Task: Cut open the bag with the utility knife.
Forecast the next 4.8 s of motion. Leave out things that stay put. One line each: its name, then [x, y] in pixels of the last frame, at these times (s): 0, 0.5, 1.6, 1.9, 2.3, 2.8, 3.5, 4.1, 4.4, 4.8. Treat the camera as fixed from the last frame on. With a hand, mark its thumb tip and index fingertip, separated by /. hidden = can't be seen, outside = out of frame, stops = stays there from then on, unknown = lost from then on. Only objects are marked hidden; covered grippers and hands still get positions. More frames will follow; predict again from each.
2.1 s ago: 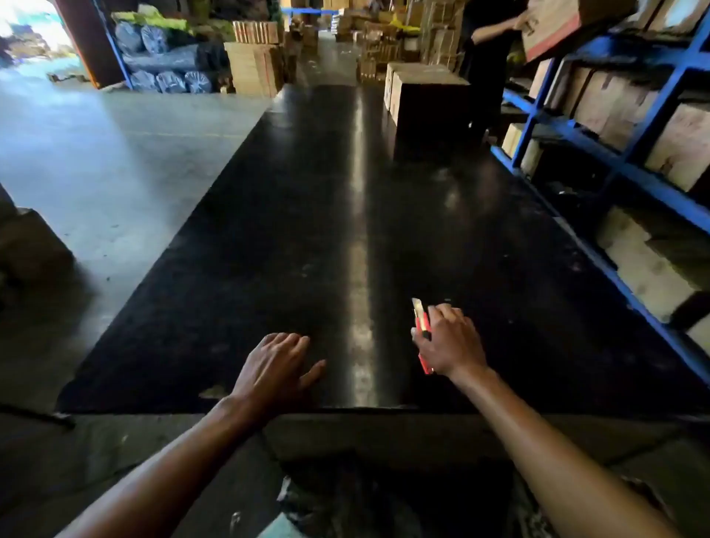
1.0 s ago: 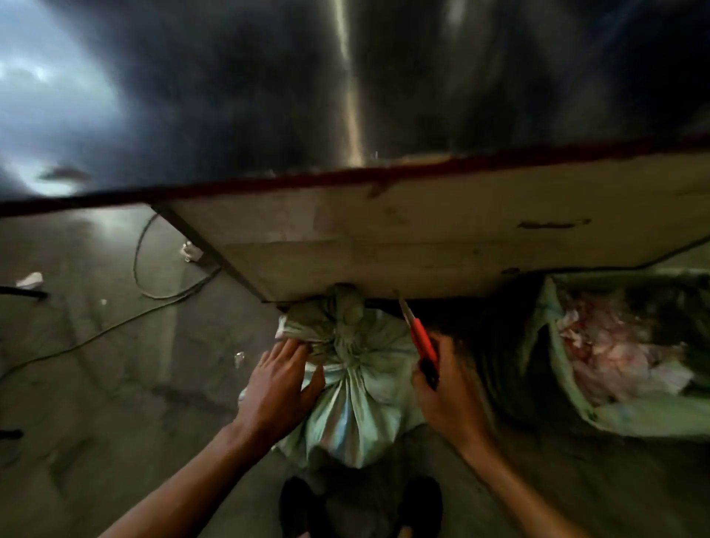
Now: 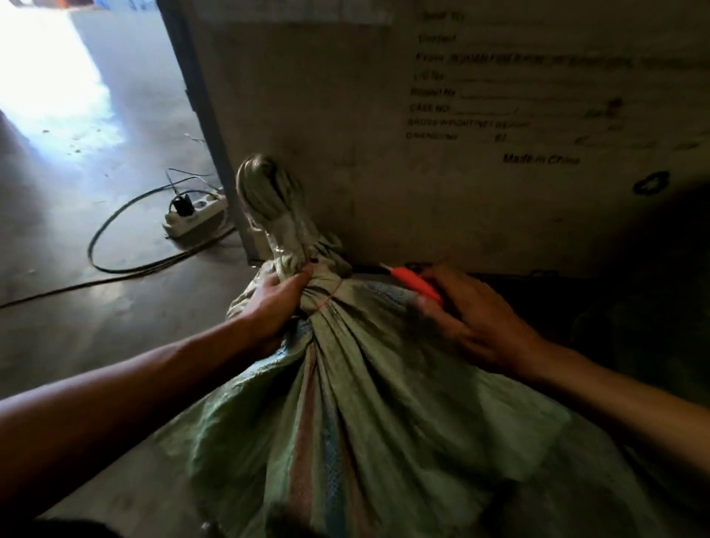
red utility knife: [419, 285] [382, 325] [361, 236] [382, 220] [358, 224] [340, 265] [327, 273] [336, 276] [343, 298] [367, 281]
green woven sack: [344, 388] [299, 415] [298, 417] [317, 365] [325, 347] [316, 383] [313, 387] [313, 389] [315, 393] [317, 384]
left hand: [315, 268]/[324, 276] [280, 272]/[287, 290] [294, 279]/[305, 301] [321, 291]/[330, 291] [308, 206]/[259, 172] [237, 216]/[252, 220] [236, 213]/[256, 212] [240, 215]/[258, 215] [230, 218]/[250, 216] [221, 212]/[242, 210]
right hand: [412, 301]/[408, 280] [388, 342]/[378, 311] [345, 254]/[359, 221] [326, 228]/[346, 218] [309, 246]/[328, 209] [328, 270]/[332, 285] [316, 276]/[322, 297] [329, 282]/[341, 298] [336, 305]/[337, 317] [354, 290]/[356, 305]

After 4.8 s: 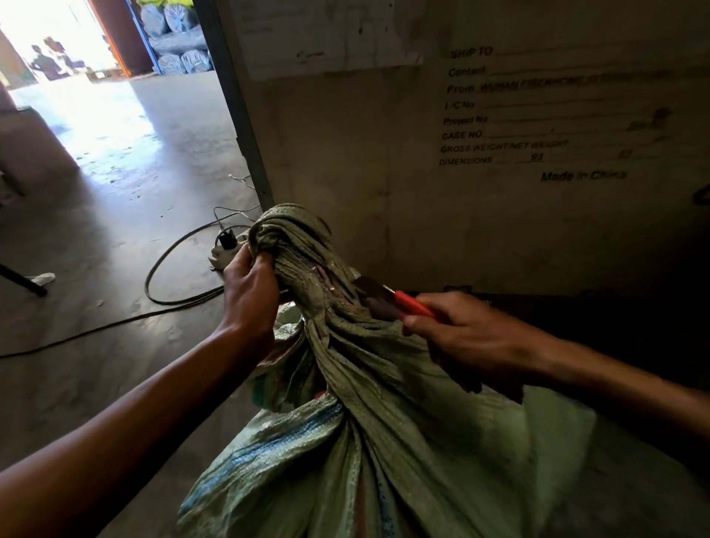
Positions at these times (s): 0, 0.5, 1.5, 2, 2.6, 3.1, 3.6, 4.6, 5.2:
red utility knife: [412, 305] [427, 218] [452, 198] [525, 156] [451, 268] [412, 305] [415, 325] [484, 257] [453, 305]
green woven sack: [366, 410] [386, 379] [399, 362] [407, 347] [382, 364] [369, 373] [363, 376] [385, 378] [383, 390]
left hand: [272, 245]/[289, 241] [323, 212]/[345, 209] [374, 283]/[352, 189] [362, 179]/[346, 152] [344, 206]/[336, 195] [355, 205]/[339, 190] [348, 193]/[338, 184] [370, 213]/[340, 213] [381, 214]/[361, 214]
right hand: [400, 315]/[402, 329] [396, 247]/[397, 224] [417, 230]/[413, 219] [457, 173]/[455, 166] [419, 229]/[416, 231] [385, 281]/[393, 294] [382, 301]/[388, 314] [444, 218]/[436, 237] [412, 275]/[415, 285]

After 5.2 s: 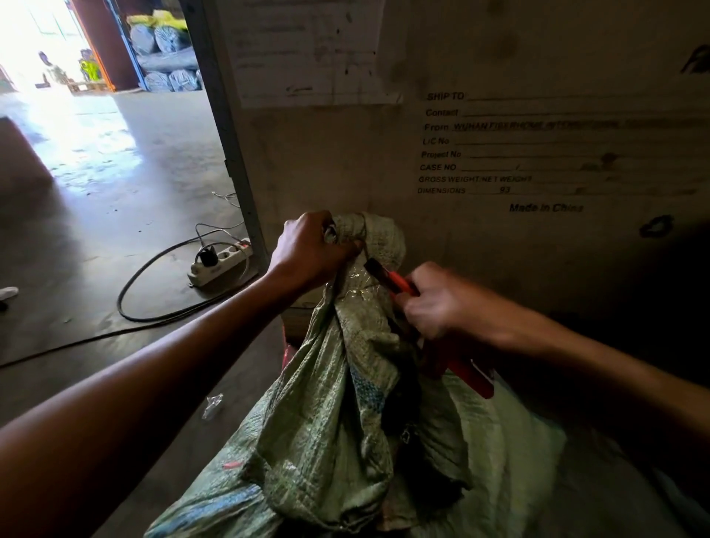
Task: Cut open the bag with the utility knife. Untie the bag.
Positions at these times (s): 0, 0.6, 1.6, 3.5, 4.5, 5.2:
red utility knife: [427, 326] [510, 305] [649, 531] hidden hidden hidden
green woven sack: [361, 410] [367, 411] [415, 449] [618, 185] hidden hidden
left hand: [361, 239]/[343, 238] [370, 233]/[348, 236] [471, 294]/[456, 291] [465, 204]/[442, 209] unknown
right hand: [390, 297]/[393, 306] [467, 274]/[463, 291] [491, 346]/[477, 343] outside unknown

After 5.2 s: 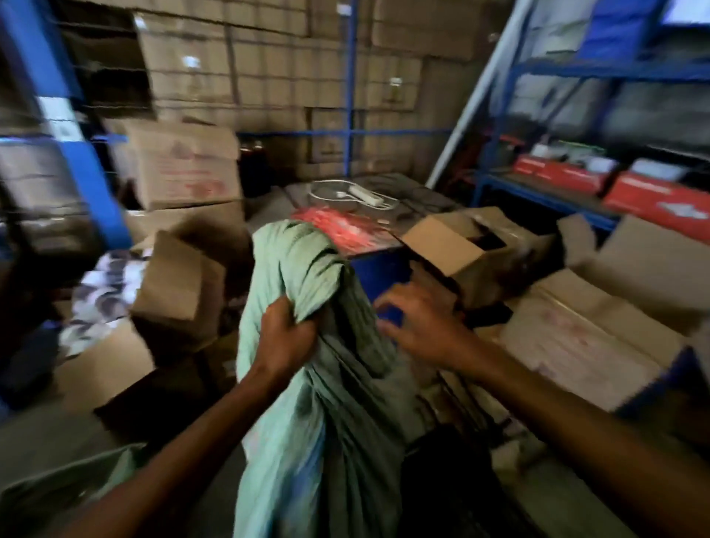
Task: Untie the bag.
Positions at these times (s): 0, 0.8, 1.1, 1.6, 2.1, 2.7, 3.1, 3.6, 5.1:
green woven sack: [322, 388] [429, 398] [483, 421] [557, 510] [626, 537] outside outside outside [555, 461]
left hand: [313, 315]/[316, 304] [453, 300]/[431, 297] [507, 308]/[497, 310] [493, 392]/[493, 398] [581, 480]/[591, 454] outside outside [668, 501]/[685, 519] [579, 390]/[593, 393]
right hand: [376, 323]/[375, 315] [459, 442]/[478, 408] [568, 524]/[570, 521] outside outside outside outside [699, 535]/[697, 530] [638, 506]/[636, 515]

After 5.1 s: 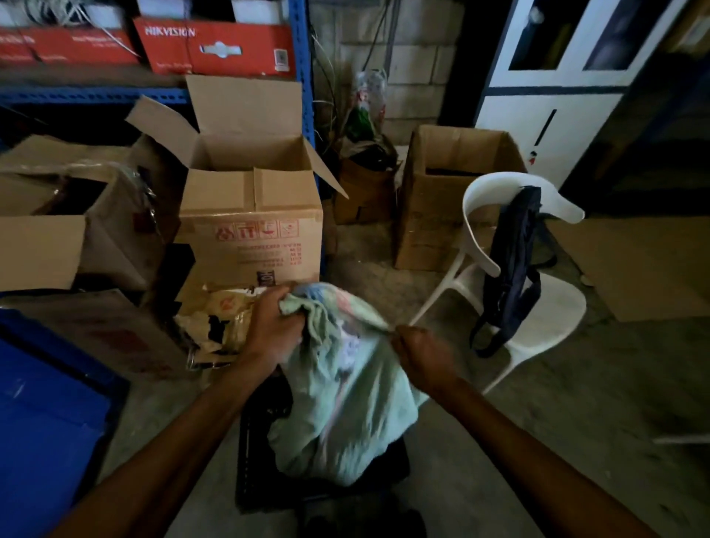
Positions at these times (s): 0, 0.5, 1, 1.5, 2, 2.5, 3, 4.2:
green woven sack: [344, 383] [326, 351] [330, 271] [305, 213] [272, 179] [280, 200] [245, 269] [94, 430]
left hand: [306, 309]/[316, 302] [217, 255]/[229, 236] [129, 117]/[136, 97] [60, 0]/outside [253, 55]/outside [266, 31]/[236, 43] [210, 130]/[176, 145] unknown
right hand: [395, 342]/[397, 346] [360, 306]/[368, 270] [428, 135]/[429, 118] [394, 28]/[400, 37] outside [302, 107]/[301, 68] [312, 165]/[278, 86] outside

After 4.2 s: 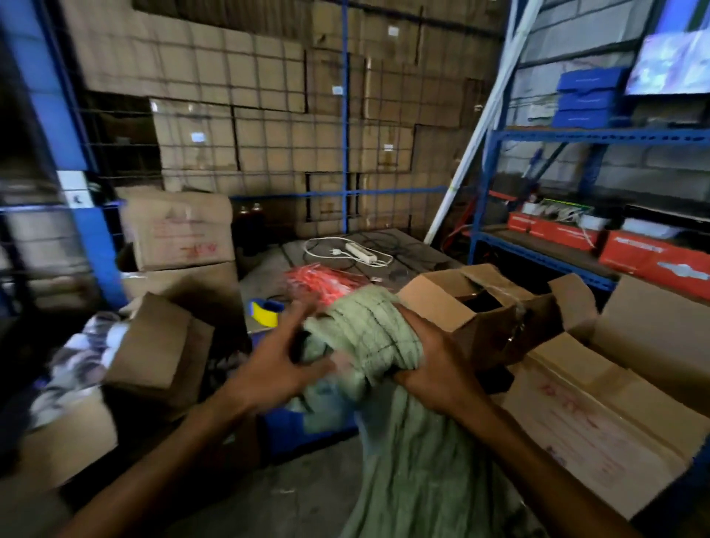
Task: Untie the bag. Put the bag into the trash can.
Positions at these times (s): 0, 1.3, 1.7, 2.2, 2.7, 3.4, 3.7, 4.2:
green woven sack: [388, 405] outside outside outside outside outside outside hidden
left hand: [343, 353]/[321, 299] outside outside outside outside outside outside unknown
right hand: [384, 364]/[388, 293] outside outside outside outside outside outside unknown

